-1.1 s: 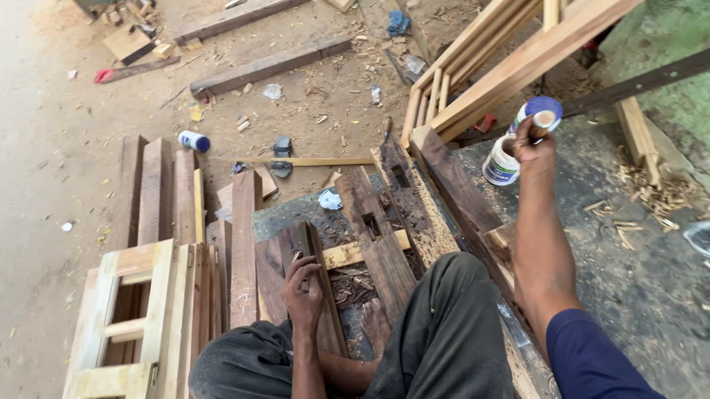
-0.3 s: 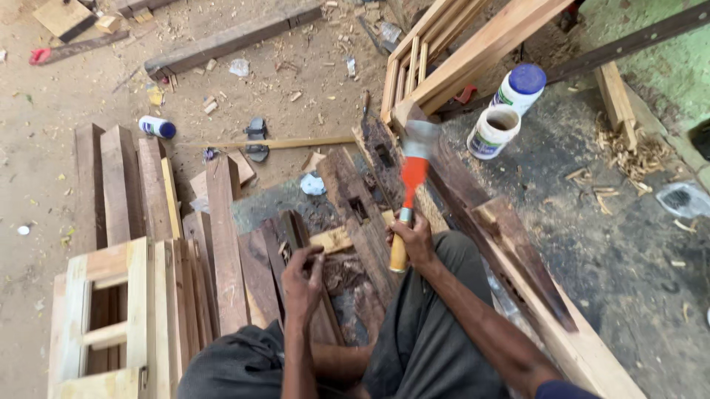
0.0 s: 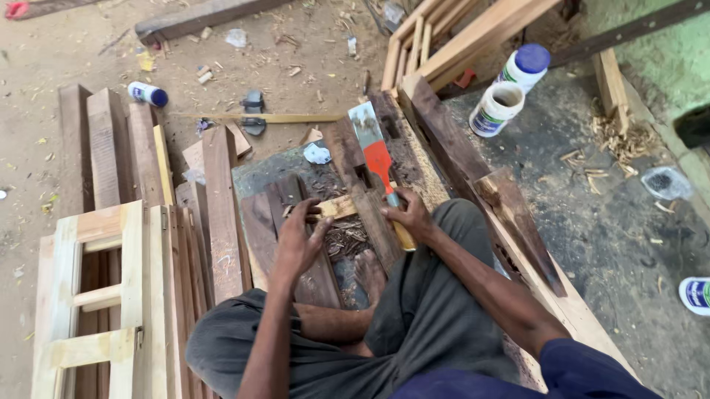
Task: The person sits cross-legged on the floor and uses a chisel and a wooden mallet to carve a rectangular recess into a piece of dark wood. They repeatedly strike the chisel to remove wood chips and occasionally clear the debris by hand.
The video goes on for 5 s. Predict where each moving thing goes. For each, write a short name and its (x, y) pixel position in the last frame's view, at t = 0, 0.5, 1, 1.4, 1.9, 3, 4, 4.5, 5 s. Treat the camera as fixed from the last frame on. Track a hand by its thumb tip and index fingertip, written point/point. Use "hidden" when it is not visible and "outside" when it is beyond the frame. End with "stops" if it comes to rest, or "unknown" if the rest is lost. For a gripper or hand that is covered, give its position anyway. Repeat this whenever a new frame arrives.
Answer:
wide orange chisel with wooden handle: (382, 172) (390, 170) (377, 169) (378, 182) (360, 211) (349, 224) (338, 236) (336, 252) (334, 183)
left hand: (327, 220)/(315, 202) (338, 228)/(334, 213) (336, 230)/(336, 225) (320, 230)/(318, 223) (323, 187)/(308, 177) (286, 185)/(295, 205) (276, 213)/(284, 215) (273, 207)/(288, 211) (271, 200)/(260, 196)
right hand: (384, 210)/(384, 199) (389, 205)/(392, 195) (378, 207)/(379, 196) (382, 220)/(379, 211) (376, 248)/(372, 234) (372, 256)/(368, 239) (368, 259)/(362, 248) (343, 227)/(320, 250) (331, 197)/(317, 178)

